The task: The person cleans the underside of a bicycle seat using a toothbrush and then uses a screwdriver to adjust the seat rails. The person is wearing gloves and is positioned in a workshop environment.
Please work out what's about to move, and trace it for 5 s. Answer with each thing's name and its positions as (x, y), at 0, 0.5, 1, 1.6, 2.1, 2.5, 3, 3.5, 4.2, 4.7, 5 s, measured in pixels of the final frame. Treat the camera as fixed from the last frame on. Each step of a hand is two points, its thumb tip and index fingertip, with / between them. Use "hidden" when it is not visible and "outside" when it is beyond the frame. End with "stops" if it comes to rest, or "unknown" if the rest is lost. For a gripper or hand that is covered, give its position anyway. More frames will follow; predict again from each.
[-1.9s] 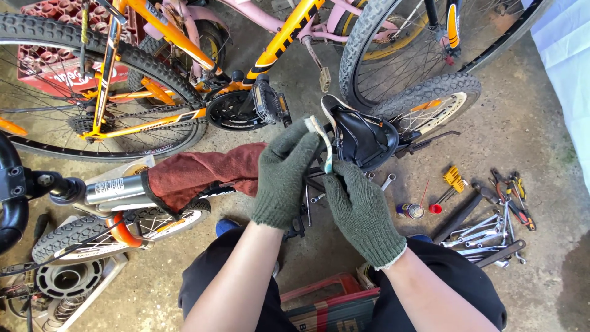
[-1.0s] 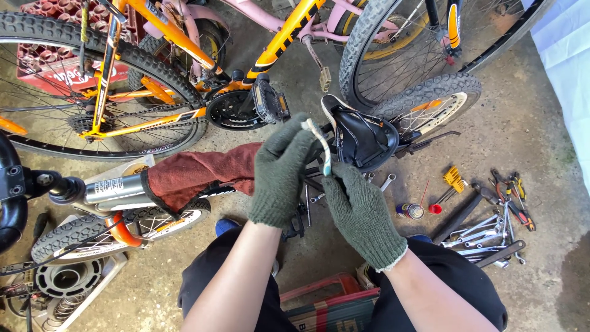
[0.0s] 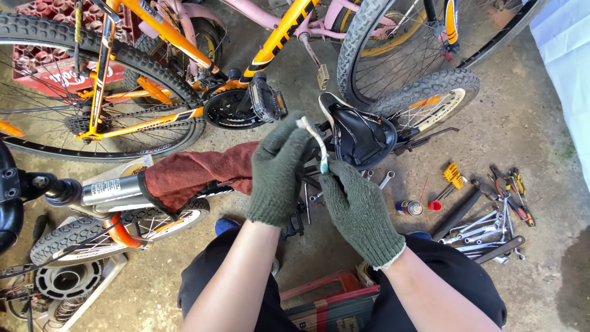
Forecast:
white and teal toothbrush: (321, 143) (325, 141) (320, 147) (321, 144) (321, 143) (324, 142) (322, 147) (323, 142) (322, 145) (331, 143) (336, 141)
right hand: (320, 181)/(325, 163) (323, 174)/(330, 158) (322, 181)/(324, 168) (323, 179)/(325, 165) (322, 178)/(324, 163) (324, 181)/(326, 162) (323, 179)/(324, 165) (323, 176)/(326, 161) (323, 177)/(327, 165) (333, 173)/(337, 159) (341, 173)/(344, 159)

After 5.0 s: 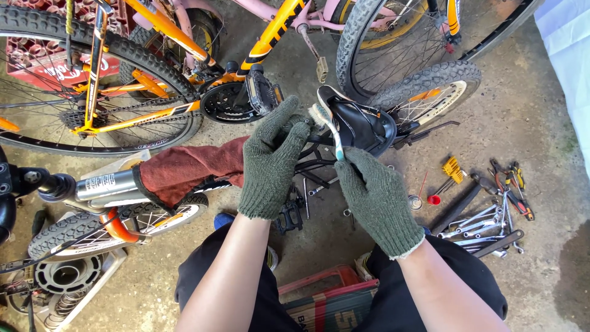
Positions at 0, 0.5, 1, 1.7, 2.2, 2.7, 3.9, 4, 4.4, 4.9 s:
white and teal toothbrush: (335, 133) (332, 132) (330, 136) (332, 133) (332, 133) (332, 128) (307, 113) (294, 111) (310, 108) (368, 99)
left hand: (304, 129)/(291, 101) (304, 129)/(283, 98) (309, 134)/(290, 103) (306, 133)/(285, 102) (306, 129)/(285, 101) (304, 129)/(289, 107) (277, 148)/(266, 121) (267, 144)/(258, 122) (283, 139)/(284, 136) (320, 123)/(323, 125)
right hand: (339, 166)/(342, 152) (338, 167)/(339, 150) (338, 173)/(340, 152) (338, 165)/(340, 151) (339, 167)/(347, 151) (341, 163)/(342, 149) (292, 150)/(293, 134) (264, 144)/(280, 132) (291, 140)/(292, 127) (363, 131)/(355, 121)

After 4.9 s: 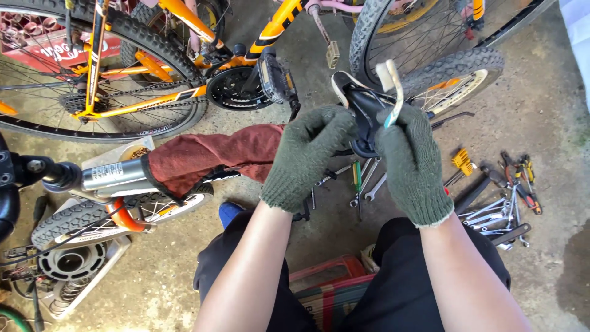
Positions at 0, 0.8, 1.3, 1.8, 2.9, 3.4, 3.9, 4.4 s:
white and teal toothbrush: (399, 92) (395, 116) (389, 114) (382, 112) (384, 115) (382, 113) (379, 112) (377, 113)
left hand: (348, 117)/(350, 118) (372, 107)/(371, 113) (375, 103)/(374, 114) (368, 105)/(364, 111) (373, 111)/(366, 115) (372, 105)/(368, 110) (372, 111)/(366, 112) (364, 104)/(361, 108)
right hand: (392, 126)/(383, 116) (392, 143)/(396, 130) (385, 139)/(391, 129) (384, 147)/(387, 132) (385, 137)/(398, 127) (386, 148)/(386, 130) (372, 145)/(379, 133) (382, 149)/(383, 133)

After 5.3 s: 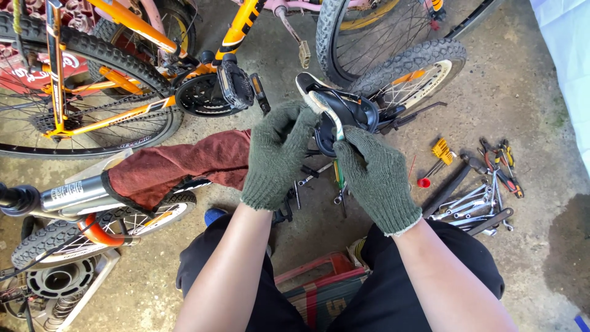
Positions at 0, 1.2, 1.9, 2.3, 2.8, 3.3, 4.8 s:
white and teal toothbrush: (335, 116) (335, 115) (334, 113) (342, 109) (334, 115) (330, 117) (355, 114)
left hand: (317, 114)/(315, 118) (312, 111)/(315, 117) (309, 111)/(311, 115) (310, 111)/(310, 118) (304, 109)/(306, 114) (306, 109)/(309, 116) (342, 137)/(345, 143)
right hand: (338, 142)/(350, 124) (344, 148)/(345, 129) (341, 146)/(342, 129) (344, 142)/(344, 125) (342, 146)/(343, 132) (338, 148)/(338, 133) (346, 147)/(347, 125)

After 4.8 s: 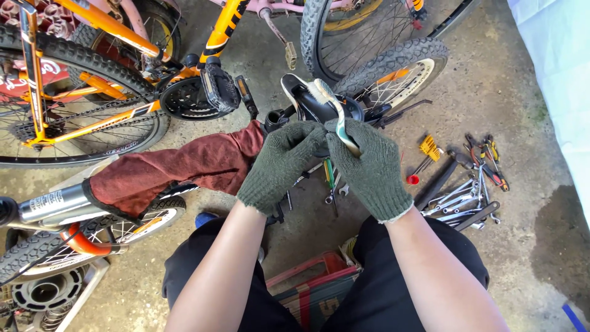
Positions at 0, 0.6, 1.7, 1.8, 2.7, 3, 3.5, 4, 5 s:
white and teal toothbrush: (340, 112) (337, 116) (353, 114) (351, 115) (326, 123) (330, 133) (315, 119) (309, 122) (308, 118)
left hand: (328, 135)/(332, 141) (326, 134)/(327, 121) (328, 132)/(328, 118) (331, 132)/(331, 120) (323, 136)/(324, 132) (327, 141)/(326, 136) (283, 113)/(289, 114) (278, 109)/(287, 116) (290, 114)/(291, 121)
right hand: (333, 145)/(332, 123) (326, 130)/(348, 124) (334, 140)/(338, 123) (336, 140)/(340, 124) (336, 139)/(337, 124) (333, 143)/(340, 127) (330, 139)/(330, 122) (329, 143)/(322, 120) (313, 152)/(317, 138)

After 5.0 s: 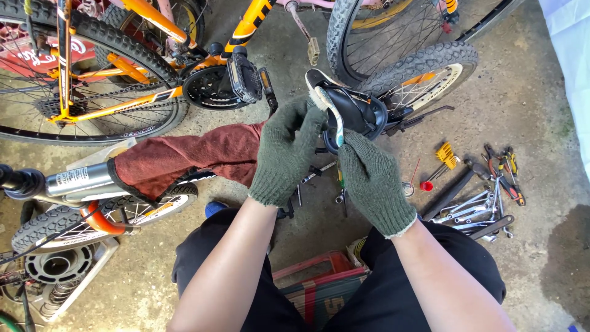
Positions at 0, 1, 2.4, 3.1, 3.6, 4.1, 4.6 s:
left hand: (322, 108)/(320, 115) (317, 110)/(314, 112) (309, 106)/(309, 107) (306, 102)/(307, 108) (302, 101)/(304, 110) (308, 104)/(311, 113) (312, 105)/(315, 119)

